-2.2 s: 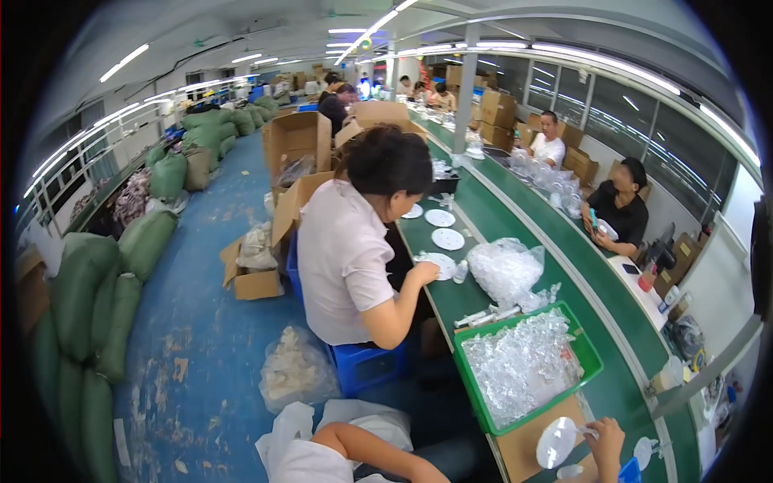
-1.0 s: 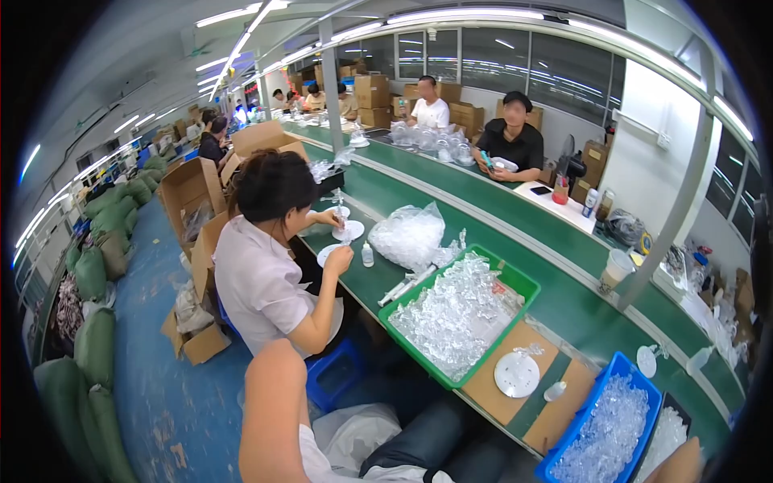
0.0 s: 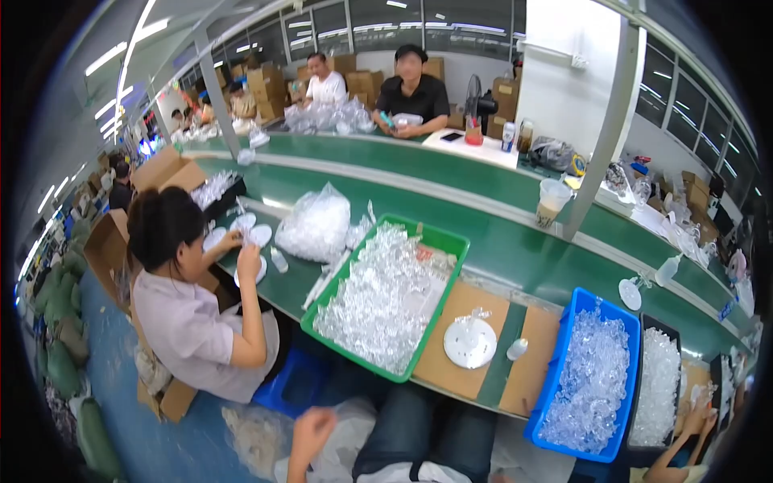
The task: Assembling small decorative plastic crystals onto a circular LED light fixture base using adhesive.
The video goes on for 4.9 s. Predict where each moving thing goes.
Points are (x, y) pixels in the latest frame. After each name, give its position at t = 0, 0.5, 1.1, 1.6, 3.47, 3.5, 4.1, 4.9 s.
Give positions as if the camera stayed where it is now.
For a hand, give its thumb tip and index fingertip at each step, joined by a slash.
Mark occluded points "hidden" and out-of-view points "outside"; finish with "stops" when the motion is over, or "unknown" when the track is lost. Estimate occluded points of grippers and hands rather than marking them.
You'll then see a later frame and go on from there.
clear plastic crystal ornament: hidden hidden (438, 295) (470, 349) (459, 354) (459, 355) (458, 354) (455, 348)
left hand: (335, 424)/(333, 419) (412, 290)/(414, 280) (432, 291)/(438, 284) (456, 349)/(456, 343) (462, 392)/(462, 370) (461, 393)/(462, 371) (460, 390)/(463, 371) (452, 388)/(451, 361)
right hand: (489, 480)/(493, 476) (470, 438)/(470, 427) (460, 389)/(461, 377) (468, 362)/(473, 348) (455, 360)/(467, 354) (455, 359)/(467, 354) (452, 357)/(466, 354) (448, 355)/(461, 351)

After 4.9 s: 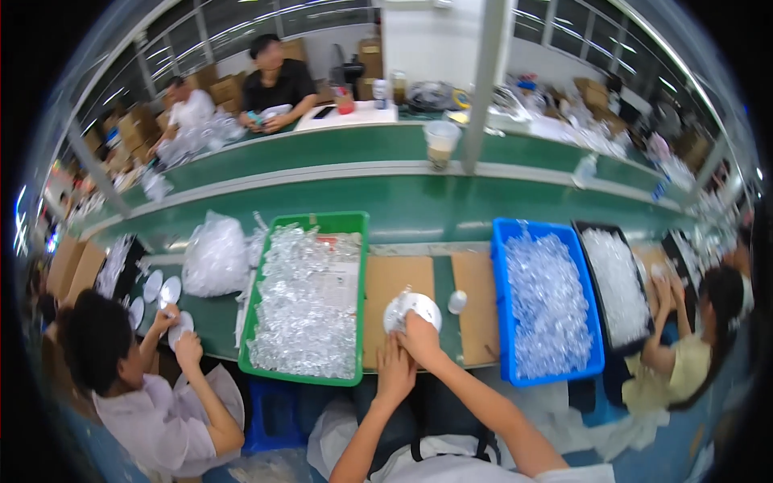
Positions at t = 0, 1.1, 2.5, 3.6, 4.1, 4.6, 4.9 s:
small glue bottle: (458, 302) (458, 302) (461, 302) (435, 358) (441, 355) (440, 357) (447, 352)
bluish clear plastic crystal: hidden (492, 303) (437, 319) stops
left hand: (414, 362)/(402, 337) (414, 366)/(404, 345) (410, 349)/(408, 334) (406, 349)/(405, 335) (407, 349)/(405, 335) (408, 349)/(406, 335) (412, 345)/(409, 332)
right hand: (397, 332)/(408, 323) (502, 303)/(497, 300) (454, 309)/(471, 295) (430, 368)/(437, 355) (435, 366)/(442, 353) (432, 368)/(440, 355) (436, 363)/(445, 351)

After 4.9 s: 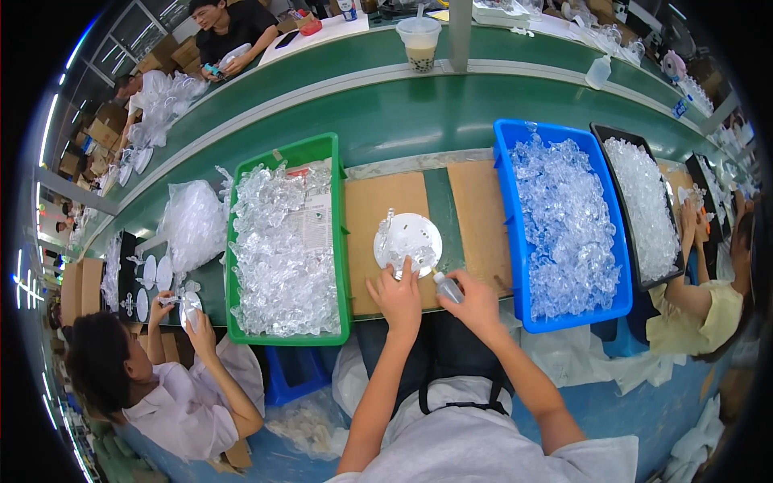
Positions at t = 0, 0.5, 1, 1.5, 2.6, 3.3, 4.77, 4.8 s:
white round lamp base: (408, 245) (408, 245) (408, 245) (408, 245) (409, 244) (380, 216) (558, 118) (558, 118)
small glue bottle: (448, 287) (421, 291) (421, 291) (414, 293) (469, 220) stops
left hand: (411, 277)/(406, 262) (395, 263)/(388, 251) (395, 262)/(391, 248) (397, 264)/(392, 249) (412, 319)/(407, 300) (418, 327)/(414, 308) (388, 315)/(380, 295) (387, 315)/(379, 294)
right hand: (440, 297)/(449, 282) (416, 297)/(428, 283) (417, 298)/(426, 283) (409, 302)/(418, 285) (414, 225)/(400, 224) (405, 232)/(414, 225) (585, 325)/(595, 313) (588, 318)/(599, 304)

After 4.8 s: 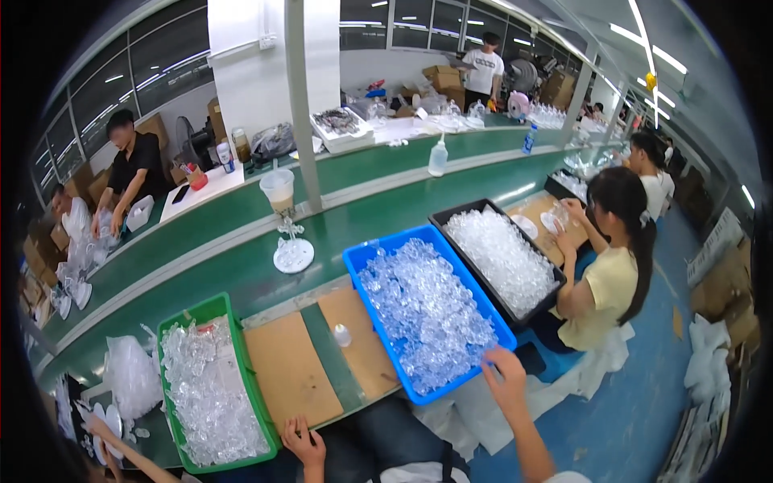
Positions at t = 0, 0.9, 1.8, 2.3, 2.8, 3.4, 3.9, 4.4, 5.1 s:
left hand: (313, 431)/(300, 416) (312, 438)/(303, 421) (215, 404)/(198, 392) (223, 385)/(197, 367) (205, 377)/(186, 361) (229, 348)/(209, 331) (237, 382)/(227, 367) (201, 404)/(188, 390) (162, 301)/(153, 285)
right hand: (482, 368)/(486, 354) (404, 340)/(414, 298) (320, 466)/(249, 441) outside outside (368, 456)/(345, 442) (240, 364)/(229, 347) (218, 379)/(208, 365) (434, 344)/(423, 325)

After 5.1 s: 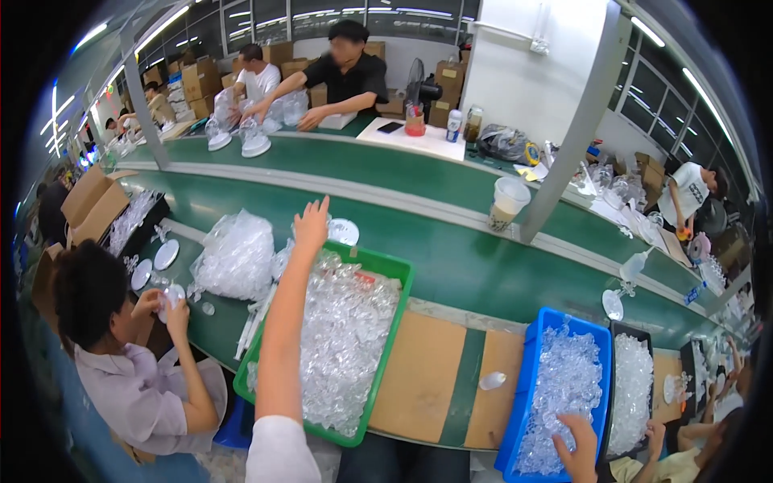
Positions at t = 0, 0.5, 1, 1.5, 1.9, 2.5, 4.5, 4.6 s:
white round lamp base: (342, 232) (421, 213) (424, 371) (427, 391) stops
clear plastic crystal ornament: hidden hidden hidden (332, 345) (335, 353) (415, 397) stops
left hand: (326, 219)/(327, 199) (407, 206)/(403, 196) (395, 362)/(388, 335) (343, 348)/(339, 338) (343, 356)/(340, 346) (407, 396)/(407, 395) (416, 435)/(419, 415) (416, 434)/(419, 415)
right hand: (554, 440)/(561, 421) (557, 422)/(570, 395) (425, 351)/(425, 341) (446, 384)/(451, 356) (417, 414)/(419, 392) (423, 414)/(435, 386) (414, 403)/(426, 400) (414, 403)/(426, 400)

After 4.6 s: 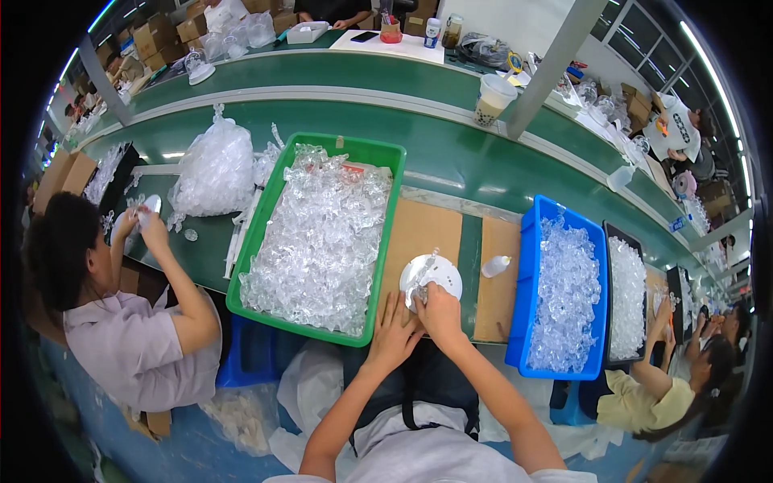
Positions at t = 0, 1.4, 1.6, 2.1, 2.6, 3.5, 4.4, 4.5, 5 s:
small glue bottle: (495, 266) (495, 266) (495, 266) (495, 266) (469, 335) (455, 336) (458, 333) (458, 331) (452, 338)
left hand: (422, 333)/(422, 311) (425, 334)/(423, 314) (424, 328)/(422, 309) (423, 314)/(423, 298) stops
right hand: (417, 297)/(429, 293) (449, 305)/(456, 295) (448, 302)/(454, 292) (468, 290)/(491, 281) (454, 338)/(474, 329) (437, 343)/(451, 332) (440, 339)/(455, 328) (441, 338)/(456, 327) (435, 344)/(448, 334)

